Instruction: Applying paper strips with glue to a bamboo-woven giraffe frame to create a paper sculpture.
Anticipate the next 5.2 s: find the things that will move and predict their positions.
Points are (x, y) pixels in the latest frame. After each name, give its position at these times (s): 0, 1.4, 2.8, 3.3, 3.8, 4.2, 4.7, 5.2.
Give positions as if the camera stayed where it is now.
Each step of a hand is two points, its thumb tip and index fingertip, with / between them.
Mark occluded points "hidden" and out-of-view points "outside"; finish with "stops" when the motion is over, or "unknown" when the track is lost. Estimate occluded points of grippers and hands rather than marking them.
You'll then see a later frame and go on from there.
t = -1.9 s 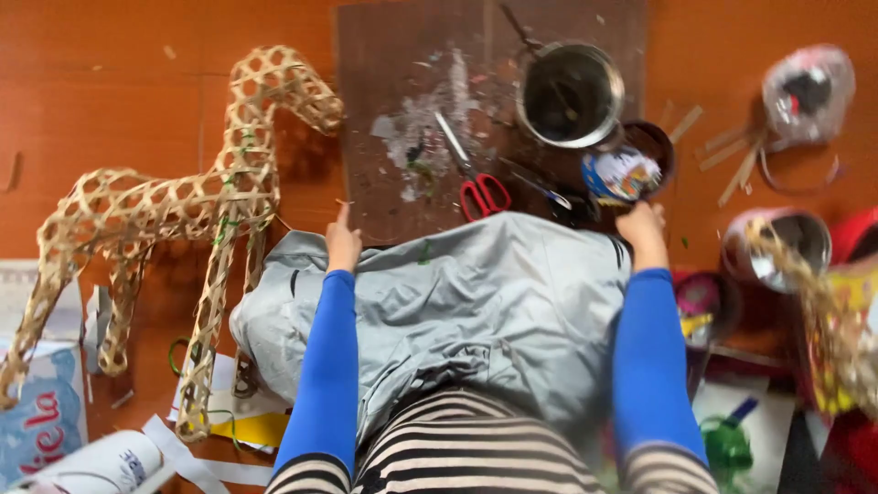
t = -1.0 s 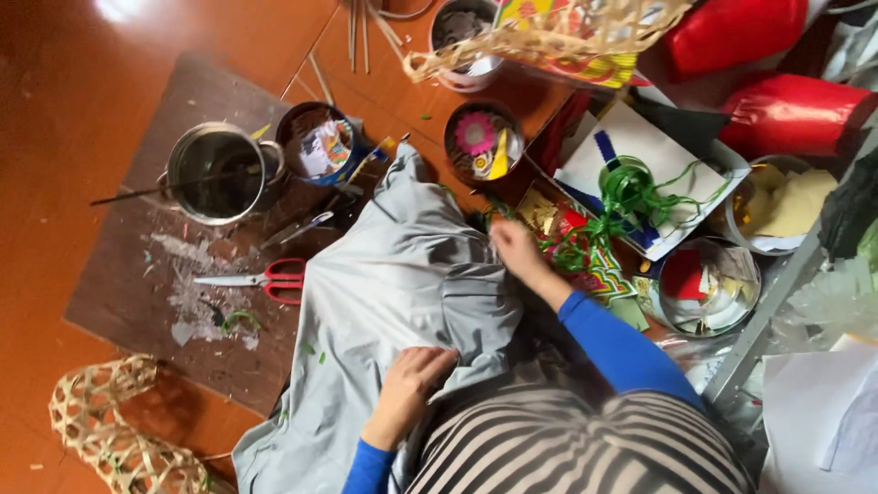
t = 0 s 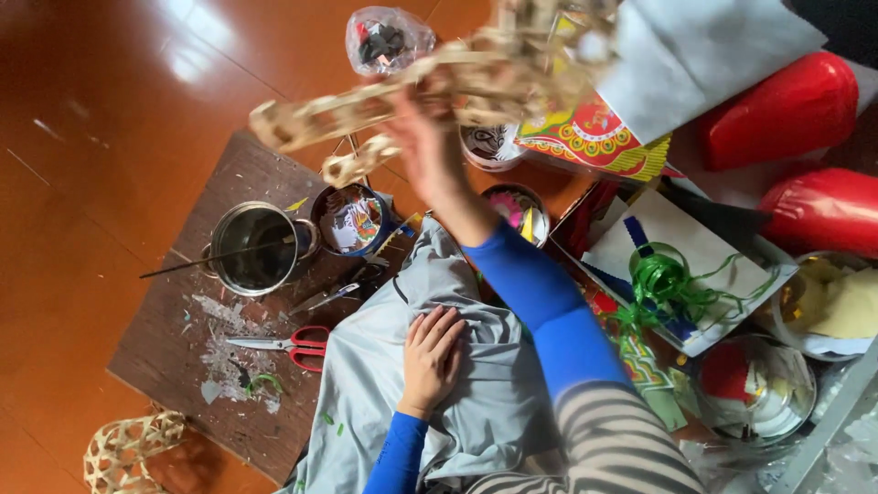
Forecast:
woven bamboo animal frame: (508, 71) (348, 71) stops
stack of large white-backed printed paper: (693, 62) (626, 86) hidden hidden (544, 107) (718, 138) (526, 204) (526, 204)
left hand: (459, 344)/(464, 321) (453, 341)/(458, 318) (454, 342)/(458, 320) (458, 332)/(463, 312) (458, 330)/(463, 310) (461, 330)/(465, 307) (507, 381)/(510, 346) (341, 444)/(334, 440)
right hand: (408, 87)/(407, 65) (691, 103)/(699, 84) unknown

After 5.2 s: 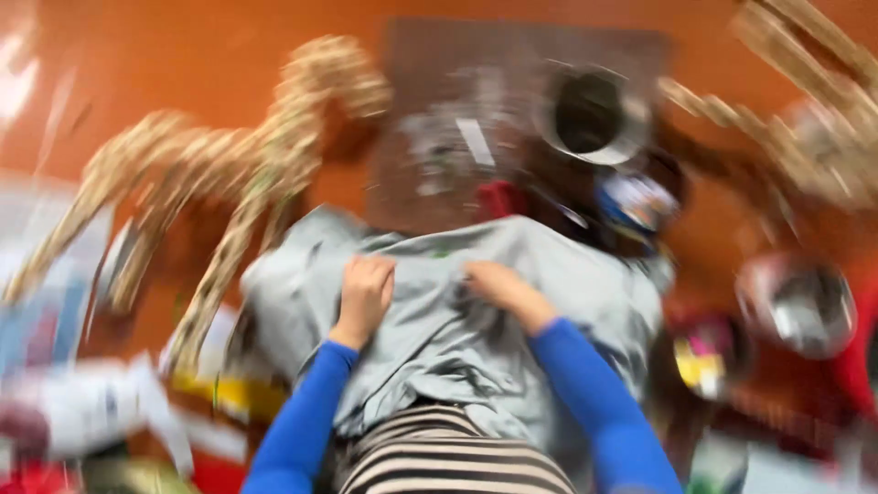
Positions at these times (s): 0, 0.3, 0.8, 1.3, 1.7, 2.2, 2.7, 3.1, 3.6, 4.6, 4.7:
bundle of grey paper sheets: hidden outside outside outside outside outside (407, 202) (464, 185) (463, 181) (461, 192) (466, 194)
left hand: (398, 275)/(401, 267) (361, 324)/(359, 313) (172, 428)/(159, 422) outside outside outside (424, 243)/(421, 216) (462, 246)/(451, 208) (418, 220)/(420, 222) (455, 229)/(424, 196) (435, 228)/(414, 202)
right hand: (472, 284)/(472, 279) (556, 253)/(556, 242) unknown

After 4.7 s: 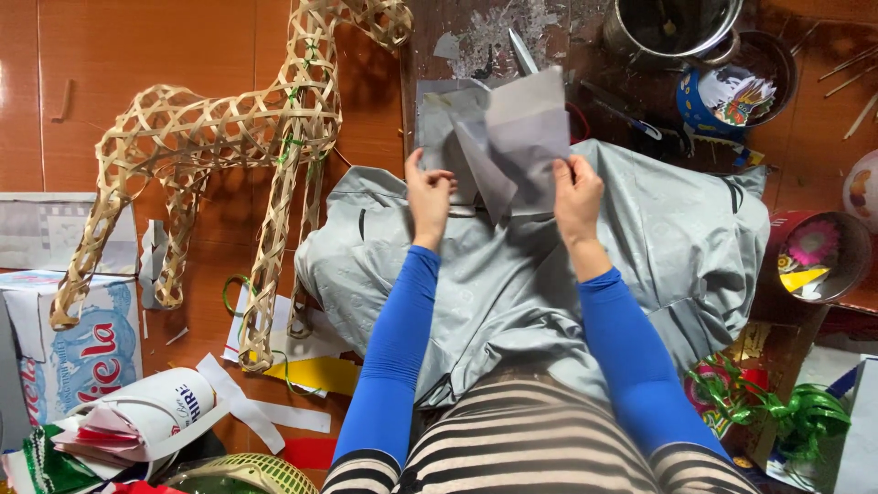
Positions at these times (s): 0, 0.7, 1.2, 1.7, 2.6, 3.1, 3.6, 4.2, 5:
bundle of grey paper sheets: (505, 144) (503, 156) (494, 160) (490, 156) (494, 160) (369, 129) (374, 175) (329, 138) (363, 151)
folded grey paper with lavender band: hidden hidden hidden hidden hidden (501, 150) (517, 141) (480, 86) (554, 250)
left hand: (455, 176)/(427, 145) (470, 171)/(453, 141) (464, 159)/(460, 177) (470, 169)/(475, 179) (440, 179)/(395, 145) (340, 171)/(334, 158) (308, 175)/(314, 155) (307, 173)/(311, 151) (360, 184)/(353, 171)
right hand: (552, 160)/(558, 169) (564, 166)/(570, 141) (572, 164)/(579, 149) (478, 187)/(481, 178) (558, 180)/(574, 148) (530, 149)/(534, 134) (477, 122)/(484, 104) (586, 120)/(587, 110) (556, 284)/(519, 277)

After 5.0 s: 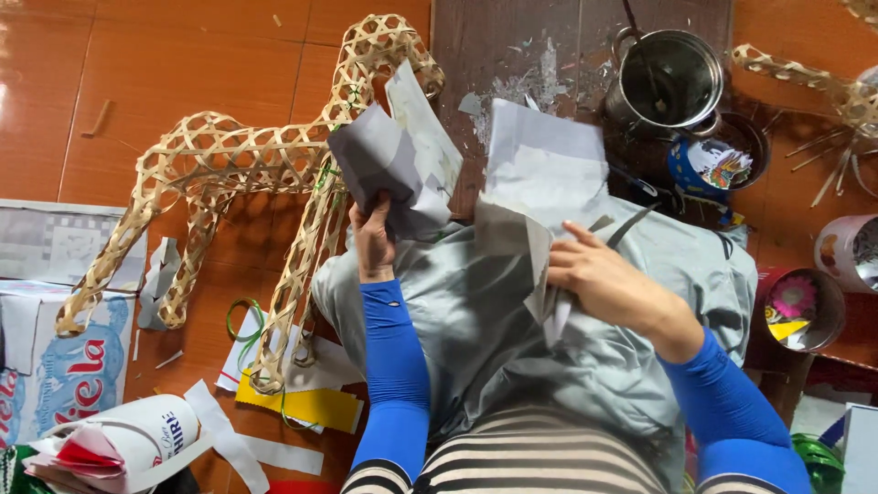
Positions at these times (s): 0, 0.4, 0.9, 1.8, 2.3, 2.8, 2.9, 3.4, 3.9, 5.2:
bundle of grey paper sheets: (398, 158) (500, 184) (608, 317) (606, 334) (596, 322) (596, 324) (599, 328) (616, 277) (845, 273) outside
folded grey paper with lavender band: (546, 158) (546, 158) (546, 158) (531, 187) (500, 164) (488, 156) (483, 150) (487, 97) stops
left hand: (384, 195)/(378, 183) (444, 216)/(455, 200) (476, 222)/(481, 196) (492, 207)/(491, 205) (464, 188)/(463, 188) (455, 175)/(453, 175) (450, 171)/(450, 171) (510, 223)/(521, 210) (525, 219)/(562, 216) (562, 362)/(587, 352)
right hand: (570, 286)/(536, 279) (564, 307)/(540, 302) (600, 355)/(633, 355) (594, 389)/(596, 381) (617, 361)/(643, 360) (628, 362)/(644, 358) (632, 359)/(635, 350) (684, 257)/(669, 242) (839, 308)/(854, 301) (803, 313)/(810, 325)

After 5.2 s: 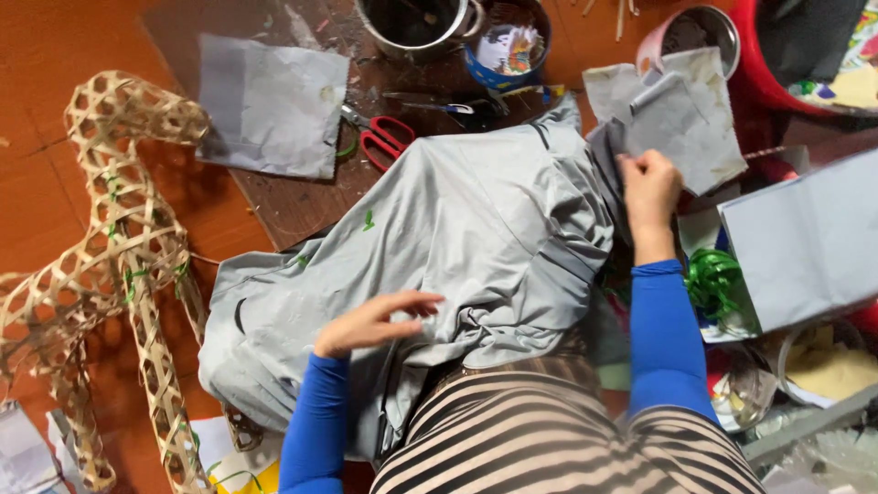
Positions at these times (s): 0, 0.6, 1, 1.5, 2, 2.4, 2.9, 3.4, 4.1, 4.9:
bundle of grey paper sheets: (668, 123) (645, 140) (623, 132) stops
notched grey paper sheet: hidden (667, 105) (348, 159) (325, 181) (311, 190) (303, 191) (310, 193) (287, 173) (286, 146) (292, 155)
red-handled scissors: (373, 132) (373, 132) (377, 127) (382, 122) (406, 117) (455, 109) stops
long thin glue brush: (414, 11) (414, 11) (414, 11) (414, 11) (414, 11) (414, 11) outside (442, 18) (421, 63) (390, 72)
left hand: (422, 333)/(445, 307) (347, 251)/(355, 229) (334, 252)/(334, 224) (287, 231)/(299, 230) (307, 237)/(293, 225) (303, 241)/(278, 230) (303, 240)/(277, 233) (288, 226)/(252, 218) (268, 207)/(246, 190) (279, 211)/(272, 203)
right hand: (626, 156)/(637, 163) (626, 99)/(628, 115) (329, 225)/(329, 224) (393, 148)/(388, 121) (422, 137)/(398, 109) (375, 90)/(387, 66) outside/(356, 28) (454, 37)/(443, 23) (435, 111)/(432, 91) (413, 120)/(403, 119)

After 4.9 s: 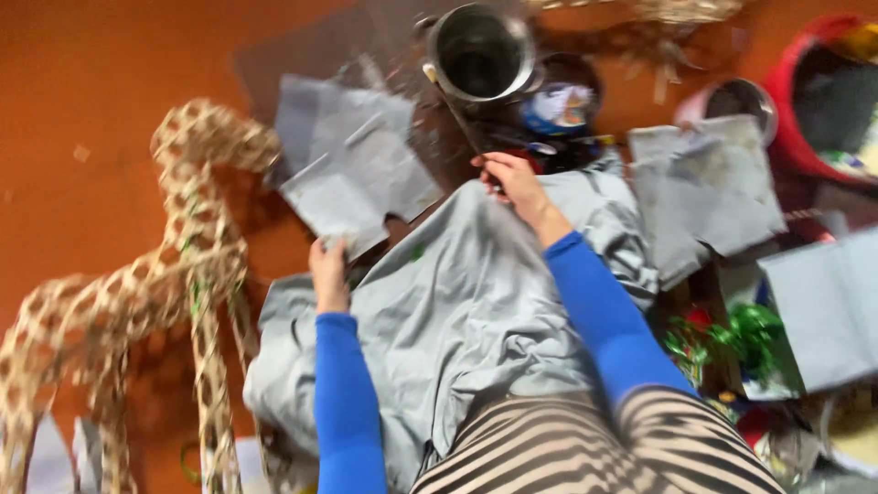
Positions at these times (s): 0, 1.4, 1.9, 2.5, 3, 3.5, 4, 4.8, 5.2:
long thin glue brush: (461, 123) (417, 226) (441, 190) (466, 75) (502, 86) (502, 86) (502, 86) (435, 157) (324, 205)
left hand: (341, 239)/(335, 232) (342, 246)/(340, 248) (339, 245)/(336, 244) (341, 245)/(339, 240) (340, 246)/(336, 236) (335, 244)/(332, 233) (351, 240)/(348, 230) (346, 241)/(345, 233) (347, 245)/(353, 241)
right hand: (484, 165)/(474, 163) (457, 239)/(442, 227) (468, 221)/(455, 204) (486, 122)/(474, 111) (441, 220)/(440, 217) (416, 203)/(416, 177) (626, 129)/(639, 95) (461, 185)/(451, 181) (375, 222)/(353, 211)

